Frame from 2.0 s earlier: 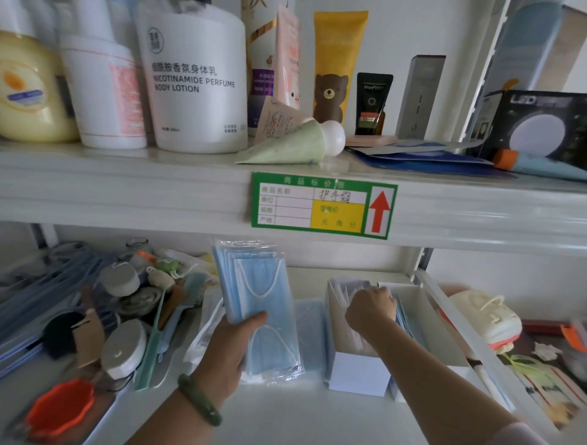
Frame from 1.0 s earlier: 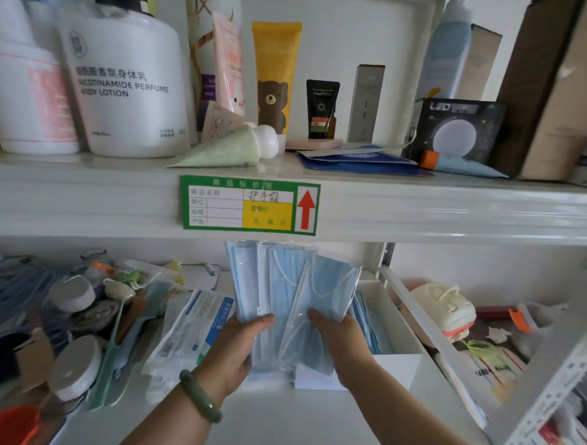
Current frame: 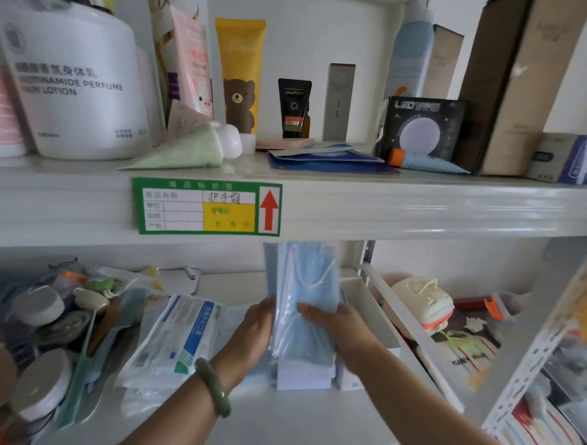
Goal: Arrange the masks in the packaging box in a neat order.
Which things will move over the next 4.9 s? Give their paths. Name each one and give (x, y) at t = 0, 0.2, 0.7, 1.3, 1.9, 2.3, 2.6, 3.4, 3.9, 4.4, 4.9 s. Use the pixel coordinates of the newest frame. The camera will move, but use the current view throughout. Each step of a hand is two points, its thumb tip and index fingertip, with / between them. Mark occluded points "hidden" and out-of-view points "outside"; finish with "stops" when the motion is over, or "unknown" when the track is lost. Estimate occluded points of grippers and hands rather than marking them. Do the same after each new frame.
stack of wrapped blue masks: (303, 303) (373, 276) (360, 299) (349, 307) (344, 308) hidden hidden hidden hidden hidden hidden
thin bunch of wrapped blue masks: (234, 330) (234, 330) (234, 330) (234, 330) (234, 330) (244, 339) (235, 327) (250, 301) (270, 300) (283, 306) (367, 288)
stack of wrapped white masks: hidden hidden hidden hidden hidden hidden hidden (218, 309) (227, 313) stops
left hand: (279, 290)/(296, 295) (294, 313)/(300, 309) (301, 339)/(306, 330) (339, 352)/(348, 330) (262, 327)/(262, 293) (259, 383)/(249, 333) (236, 350)/(237, 332) (217, 289)/(244, 291) (248, 315)/(252, 308) (250, 313)/(251, 307) (237, 316)/(235, 307)
right hand: (298, 307)/(302, 305) (376, 274)/(384, 272) (367, 298)/(372, 281) (353, 328)/(359, 320) (339, 290)/(353, 285) (310, 283)/(308, 276) (298, 294)/(291, 293) (260, 310)/(255, 297) (279, 306)/(283, 304) (289, 309)/(296, 308) (388, 290)/(387, 285)

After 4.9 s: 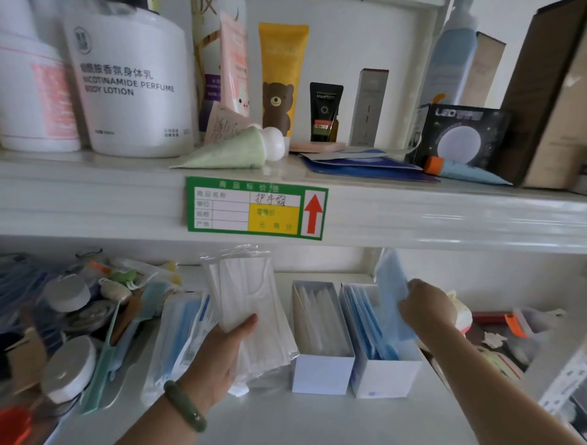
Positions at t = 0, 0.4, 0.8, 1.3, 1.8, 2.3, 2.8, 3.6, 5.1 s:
thin bunch of wrapped blue masks: (393, 295) (390, 290) (385, 310) (395, 290) (385, 305) (371, 314) (365, 320) hidden hidden
stack of wrapped white masks: (250, 314) (247, 314) (250, 315) (247, 314) (252, 316) (252, 319) (263, 317) (309, 321) (320, 318)
left hand: (259, 315)/(256, 306) (260, 315)/(252, 306) (258, 319)/(255, 310) (255, 321)/(253, 310) (261, 323)/(259, 312) (264, 322)/(258, 312) (271, 325)/(263, 311) (288, 299)/(295, 302) (312, 340)/(309, 312)
right hand: (409, 299)/(409, 294) (410, 277)/(407, 267) (400, 307)/(398, 303) (409, 292)/(410, 294) (401, 305)/(399, 302) (375, 311)/(378, 305) (364, 295)/(375, 294) (302, 324)/(301, 322) (329, 299)/(326, 295)

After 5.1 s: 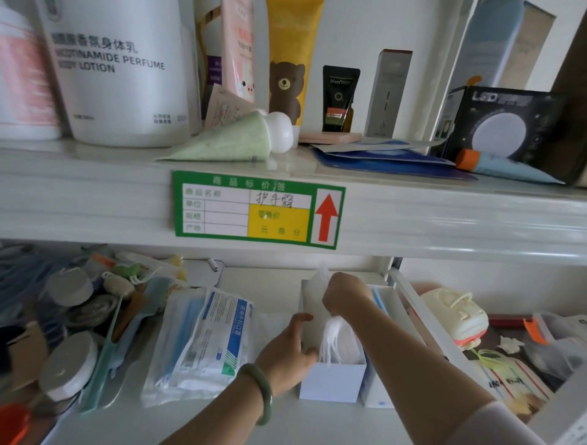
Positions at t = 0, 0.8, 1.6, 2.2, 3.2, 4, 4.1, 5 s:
single wrapped white mask: (271, 330) (271, 330) (268, 342) (326, 285) hidden hidden hidden hidden
open box of white masks: (332, 352) (332, 352) (332, 352) (332, 352) (293, 367) (289, 361) (289, 357) (285, 354)
open box of blue masks: (390, 349) (390, 349) (390, 349) (390, 349) (390, 349) (390, 349) (390, 349) (352, 362)
left hand: (319, 345)/(316, 315) (329, 349)/(304, 324) (275, 374)/(274, 359) (316, 319)/(315, 288) (274, 339)/(276, 334) (281, 338)/(263, 347) (294, 330)/(267, 333) (342, 339)/(341, 324)
right hand: (338, 302)/(335, 296) (322, 326)/(328, 292) (318, 310)/(327, 290) (339, 283)/(337, 277) (324, 320)/(326, 319) (287, 320)/(294, 337) (297, 306)/(301, 316) (354, 322)/(358, 312)

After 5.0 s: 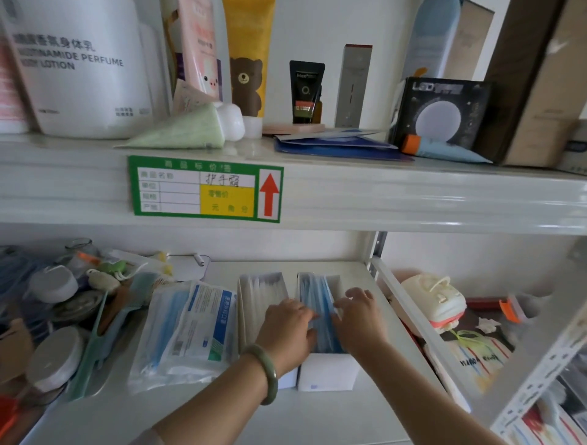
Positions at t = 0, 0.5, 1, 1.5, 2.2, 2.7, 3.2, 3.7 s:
labelled plastic packs of masks: (186, 335) (186, 335) (186, 335) (186, 335) (188, 331) (206, 332) stops
left hand: (318, 320)/(319, 307) (305, 316)/(305, 296) (330, 324)/(323, 314) (285, 293)/(289, 275) (159, 328)/(162, 340) (179, 335)/(181, 341) (196, 315)/(193, 308) (196, 316)/(191, 319)
right hand: (331, 305)/(336, 296) (328, 326)/(342, 323) (332, 323)/(344, 324) (336, 322)/(343, 312) (313, 294)/(330, 303) (325, 309)/(331, 319) (335, 286)/(334, 312) (341, 292)/(338, 302)

